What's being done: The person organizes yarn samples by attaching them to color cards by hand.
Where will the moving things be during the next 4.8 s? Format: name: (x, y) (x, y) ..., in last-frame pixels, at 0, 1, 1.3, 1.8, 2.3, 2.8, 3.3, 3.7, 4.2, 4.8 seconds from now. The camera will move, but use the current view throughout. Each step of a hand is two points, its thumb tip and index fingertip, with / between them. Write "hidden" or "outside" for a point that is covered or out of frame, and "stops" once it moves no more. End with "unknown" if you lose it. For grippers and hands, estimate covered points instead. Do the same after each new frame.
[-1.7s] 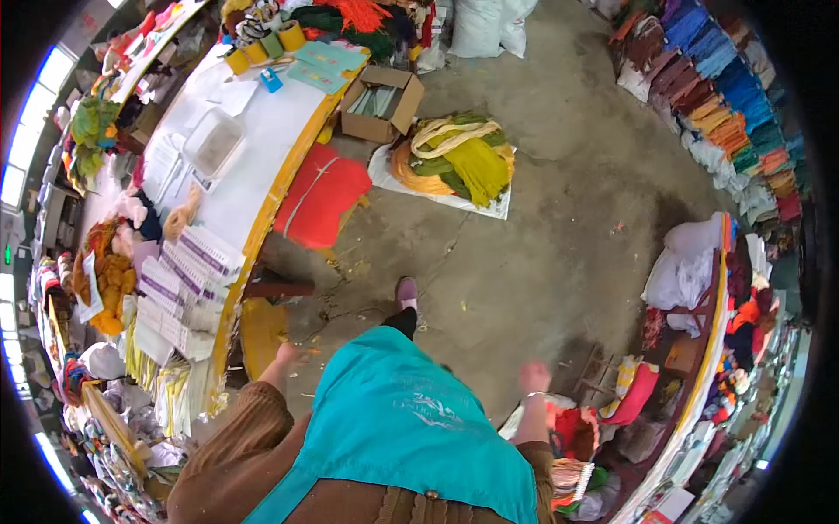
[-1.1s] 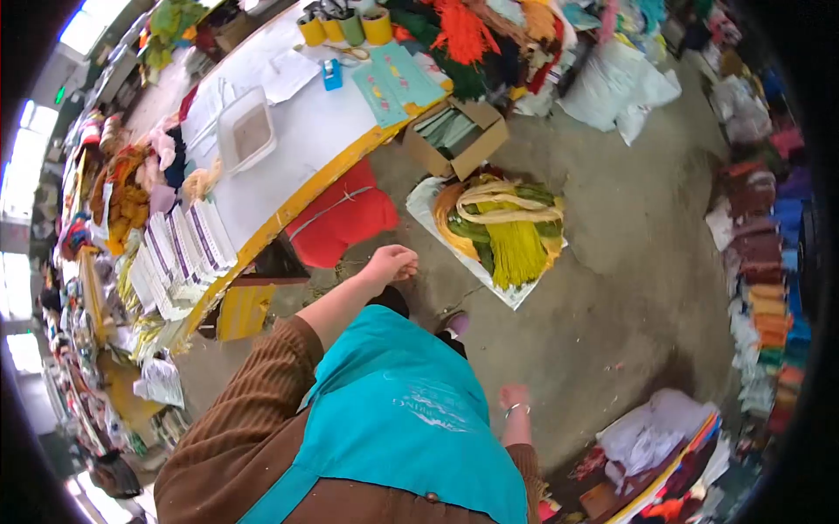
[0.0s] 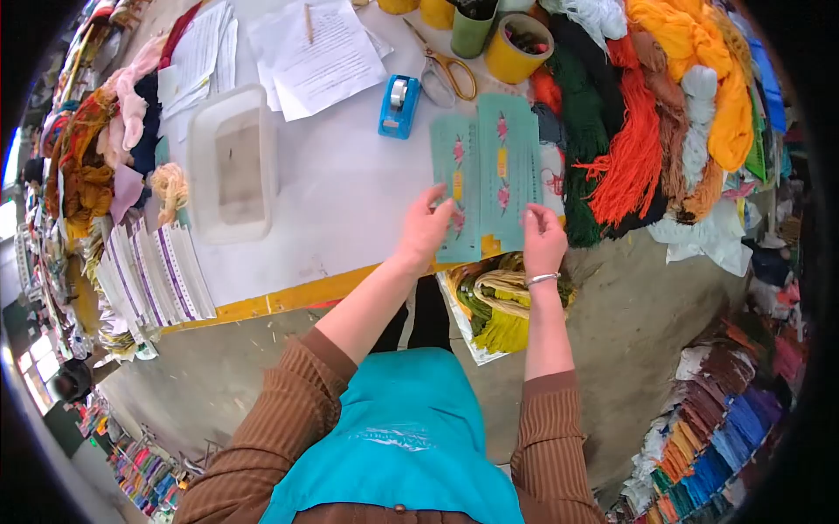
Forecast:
stack of teal perforated thread cards: (509, 168) (507, 167) (507, 169) (464, 173) (450, 207) (421, 219) (389, 215) (384, 215) (408, 210) (364, 213)
few teal perforated thread cards: hidden hidden hidden (517, 168) (517, 168) (517, 173) (522, 172) (512, 170) (411, 205) hidden
left hand: (451, 204)/(449, 192) (487, 181)/(477, 170) (494, 179)/(486, 174) (455, 183)/(453, 187) (422, 214)/(434, 215) (395, 228)/(393, 233) (369, 226)/(364, 232) (360, 226)/(357, 230) (361, 229)/(365, 220) (317, 240)/(313, 224)
right hand: (528, 214)/(529, 209) (525, 197)/(537, 181) (525, 195)/(532, 182) (531, 192)/(535, 184) (455, 223)/(453, 211) (514, 192)/(547, 179) (532, 187)/(552, 181) (522, 191)/(524, 188) (437, 220)/(439, 224) (403, 215)/(401, 221)

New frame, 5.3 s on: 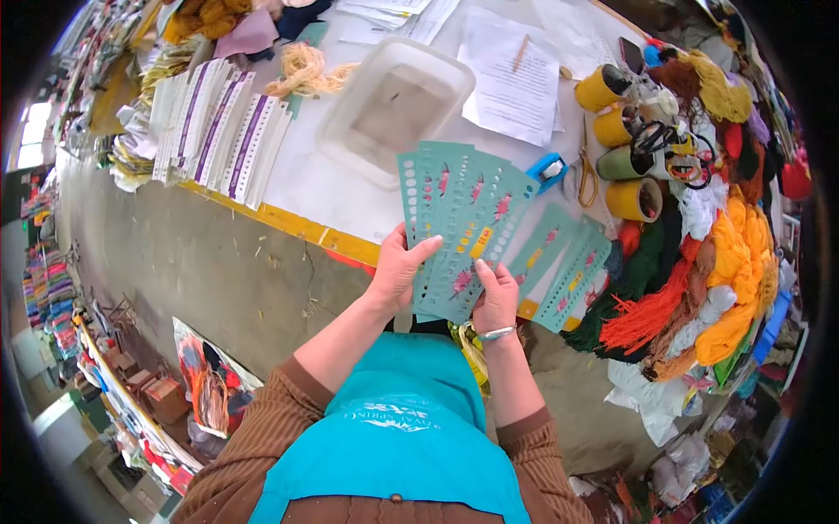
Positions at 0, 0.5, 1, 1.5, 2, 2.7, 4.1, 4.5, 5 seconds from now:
stack of teal perforated thread cards: (464, 231) (372, 240) (189, 304) (113, 299) (69, 240) (72, 137) hidden hidden hidden
left hand: (439, 240)/(434, 223) (334, 254)/(336, 237) (180, 311)/(183, 298) (109, 300)/(109, 293) (63, 270)/(64, 262) (68, 142)/(74, 133) unknown
right hand: (482, 262)/(479, 259) (406, 268)/(406, 257) (204, 321)/(205, 316) (128, 307)/(130, 300) (77, 210)/(77, 209) (75, 120)/(78, 117) outside unknown

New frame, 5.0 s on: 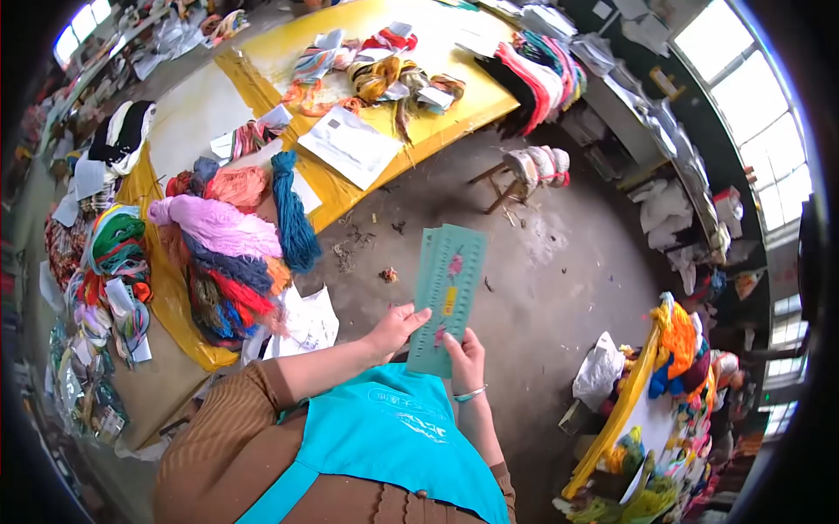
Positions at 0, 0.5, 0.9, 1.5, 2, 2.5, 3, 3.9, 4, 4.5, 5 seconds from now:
stack of teal perforated thread cards: (447, 299) (463, 133) (392, 109) (407, 81) (417, 63) (421, 75) (427, 166) (434, 516) outside outside outside
printed white chart sheet: (350, 145) (350, 145) (348, 144) (328, 153) (324, 157) (322, 164) (322, 164) hidden hidden hidden hidden
gold and brown yarn bundle: (385, 80) (385, 80) (385, 80) (386, 65) (392, 46) hidden hidden hidden hidden hidden hidden
left hand: (425, 310)/(432, 315) (365, 182)/(359, 180) (350, 173)/(342, 169) (320, 177)/(314, 173) (327, 177)/(315, 169) (394, 219)/(385, 218) (431, 258)/(425, 260) (454, 511)/(440, 506) outside outside outside
right hand: (446, 335)/(444, 331) (478, 151)/(477, 153) (411, 117)/(416, 118) (420, 80)/(427, 81) (428, 72)/(430, 73) (426, 77)/(425, 73) (407, 111)/(400, 110) (446, 491)/(443, 492) (443, 517)/(441, 515) outside outside

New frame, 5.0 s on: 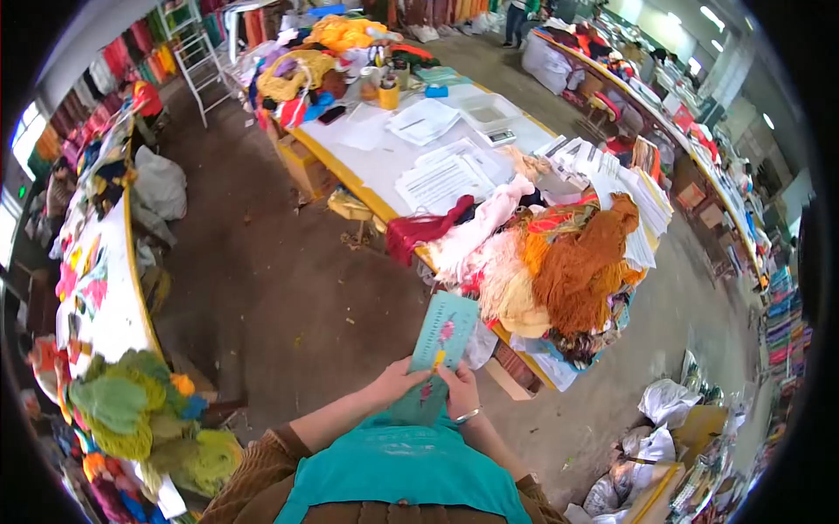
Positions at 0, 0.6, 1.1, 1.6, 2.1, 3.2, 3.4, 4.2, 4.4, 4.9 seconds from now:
stack of teal perforated thread cards: (435, 356) (493, 245) (499, 247) (506, 226) (524, 152) (509, 139) (508, 146) outside outside outside
translucent plastic tub: (488, 110) (488, 110) (488, 110) (487, 113) (487, 118) (499, 97) (497, 103) (568, 505) outside hidden
white digital scale: (499, 135) (499, 135) (502, 133) (503, 135) (501, 143) (488, 128) (476, 138) (493, 474) outside outside
left hand: (426, 373)/(432, 365) (467, 157)/(468, 161) (492, 138)/(490, 144) (490, 135)/(486, 141) (486, 139)/(478, 142) (474, 123)/(472, 115) (459, 132)/(466, 123) (517, 453)/(530, 453) outside outside
right hand: (441, 368)/(438, 356) (493, 249)/(495, 244) (495, 240)/(502, 244) (505, 218)/(511, 223) (529, 151)/(527, 150) (516, 136)/(514, 135) (514, 144)/(510, 145) outside outside unknown

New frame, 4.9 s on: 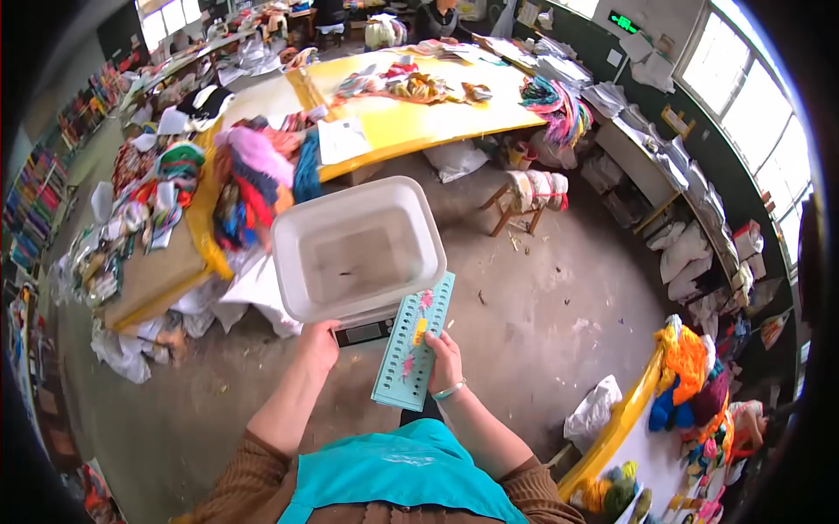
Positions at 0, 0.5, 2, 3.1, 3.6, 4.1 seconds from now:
stack of teal perforated thread cards: (414, 341) (446, 160) (425, 128) stops
translucent plastic tub: (358, 249) (409, 114) (382, 103) stops
white digital scale: (366, 329) (409, 171) (378, 140) (392, 124) stops
wooden stool with tied cushion: (530, 196) (530, 196) (530, 196) (516, 202) (458, 267) (465, 232)
left hand: (336, 322)/(331, 304) (396, 157)/(389, 149) (369, 132)/(366, 131) (398, 141)/(396, 138) stops
right hand: (429, 335)/(421, 326) (450, 153)/(447, 153) (454, 119)/(456, 120) (509, 210)/(510, 211) (430, 278)/(431, 282) (459, 212)/(475, 207)

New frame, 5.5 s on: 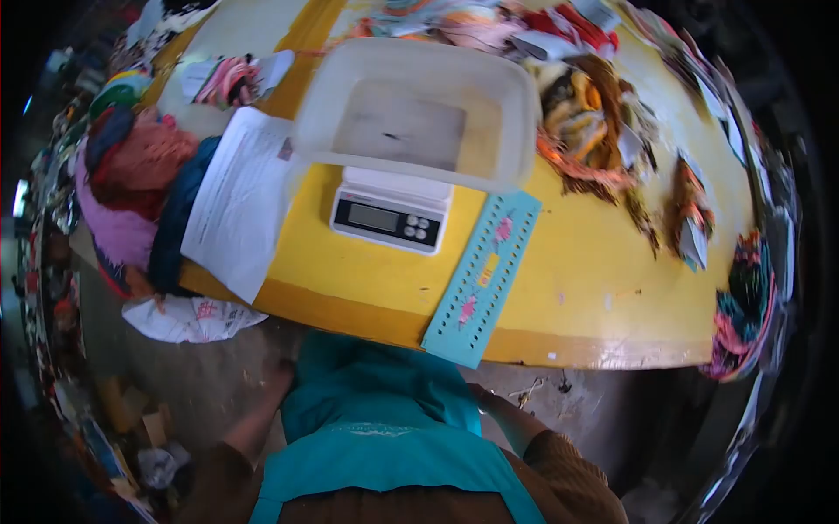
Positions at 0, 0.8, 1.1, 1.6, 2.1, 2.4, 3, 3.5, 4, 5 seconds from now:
white digital scale: (389, 214) (389, 214) (389, 214) (389, 214) (378, 182) stops
printed white chart sheet: (244, 203) (244, 203) (244, 203) (244, 203) (244, 203) (244, 203) (244, 203) (244, 203) (257, 193) (238, 180)
pastel blue, pink and orange yarn bundle: (439, 20) (439, 20) (439, 20) (439, 20) (439, 20) (439, 20) (428, 8) outside stops
right hand: (450, 395)/(450, 398) (460, 359)/(464, 355) (449, 395)/(454, 387) (481, 345)/(490, 342) (399, 223)/(424, 175) (504, 161)/(512, 129) outside outside (343, 310)/(330, 283) (253, 255)/(242, 216)

